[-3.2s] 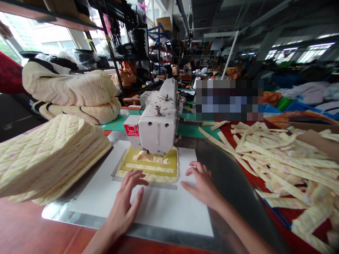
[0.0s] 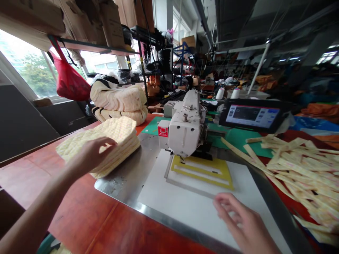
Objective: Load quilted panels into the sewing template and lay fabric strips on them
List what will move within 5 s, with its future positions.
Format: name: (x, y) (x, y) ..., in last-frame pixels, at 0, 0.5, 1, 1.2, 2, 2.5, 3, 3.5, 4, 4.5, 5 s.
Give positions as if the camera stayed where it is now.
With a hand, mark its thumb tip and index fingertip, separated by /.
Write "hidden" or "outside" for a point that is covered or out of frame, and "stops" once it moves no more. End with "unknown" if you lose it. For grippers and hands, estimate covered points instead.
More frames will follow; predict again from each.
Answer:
yellow quilted panel: (95, 137) (145, 165) (196, 193) (201, 176) (201, 175) (200, 175) (199, 172) stops
yellow fabric strip: hidden hidden hidden hidden hidden hidden hidden (323, 174) (209, 221) (197, 222) (198, 226)

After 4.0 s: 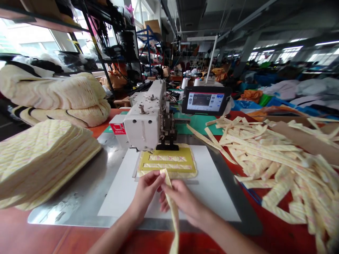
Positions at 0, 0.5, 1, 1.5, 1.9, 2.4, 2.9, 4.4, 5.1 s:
yellow fabric strip: (173, 208) (163, 213) (164, 216) (165, 216) (169, 212) (170, 157) (171, 157) (170, 156) (171, 154)
left hand: (166, 174)/(166, 181) (163, 183)/(163, 181) (162, 183)/(162, 185) (163, 183)/(159, 184) (161, 182)/(157, 185) (146, 184)/(146, 184) (135, 186)/(137, 186) (148, 167)/(151, 162) (149, 162)/(149, 165)
right hand: (161, 181)/(160, 193) (165, 183)/(166, 181) (166, 183)/(165, 185) (164, 181)/(165, 185) (164, 179)/(164, 180) (153, 160)/(152, 161) (156, 162)/(150, 160) (162, 165)/(155, 159) (166, 160)/(156, 155)

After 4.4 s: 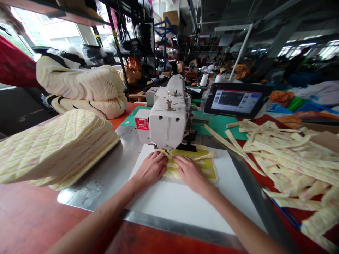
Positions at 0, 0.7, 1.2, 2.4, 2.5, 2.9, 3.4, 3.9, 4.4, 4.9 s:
yellow fabric strip: (188, 157) (190, 155) (190, 159) (159, 158) (152, 157) (152, 157) (151, 156) (149, 157) (152, 157) (155, 157)
left hand: (165, 166)/(168, 161) (166, 161)/(165, 164) (162, 166)/(164, 166) (180, 177)/(182, 174) (172, 169)/(173, 166) (164, 166)/(164, 167) (163, 168)/(163, 168) (164, 170)/(165, 171) unknown
right hand: (179, 165)/(171, 158) (184, 161)/(173, 154) (183, 164)/(173, 158) (184, 168)/(180, 168) (172, 167)/(172, 166) (165, 164)/(166, 162) (166, 168)/(166, 166) (168, 165)/(167, 167) unknown

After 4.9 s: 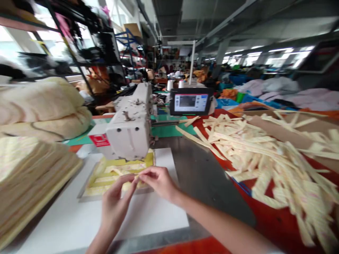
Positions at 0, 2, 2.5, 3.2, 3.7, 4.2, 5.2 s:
yellow fabric strip: (124, 171) hidden (134, 168) (123, 169) (124, 165) stops

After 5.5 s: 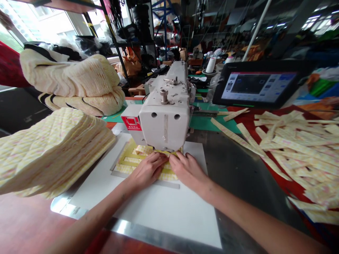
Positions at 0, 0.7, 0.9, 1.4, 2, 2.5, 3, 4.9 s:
yellow quilted panel: (148, 160) (148, 160) (148, 160) (148, 160) (148, 160) (148, 160) (148, 160) (111, 218)
yellow fabric strip: (152, 151) (152, 151) (152, 151) (155, 152) (151, 151) (155, 152) (159, 155) hidden
left hand: (162, 164)/(171, 161) (160, 165)/(172, 159) (159, 165)/(170, 158) (165, 163)/(169, 159) (159, 162)/(164, 159) (164, 166)/(170, 162) (143, 188)/(147, 189) outside/(81, 244)
right hand: (175, 163)/(172, 162) (175, 166)/(170, 160) (175, 166)/(170, 160) (182, 166)/(176, 160) (177, 166)/(171, 163) (184, 169)/(177, 165) (196, 173)/(196, 171) outside

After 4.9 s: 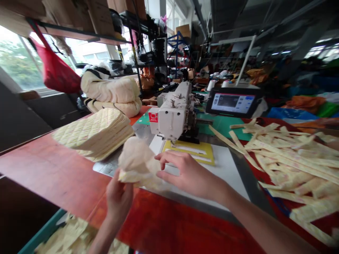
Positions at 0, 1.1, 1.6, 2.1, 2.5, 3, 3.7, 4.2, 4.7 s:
yellow quilted panel: (87, 126) (87, 122) (156, 182) (183, 170) (187, 153) stops
yellow fabric strip: (225, 140) (225, 140) (225, 140) (225, 140) (225, 140) (225, 140) (225, 140) (228, 143) (186, 190)
left hand: (126, 182)/(126, 171) (99, 120)/(96, 128) unknown
right hand: (159, 175)/(162, 171) (199, 175)/(201, 176) (184, 178)/(180, 189) (207, 183)/(207, 186) (208, 163)/(214, 168) (208, 166)/(215, 172) (262, 165)/(262, 166) (232, 149)/(233, 155) (194, 209)/(196, 212)

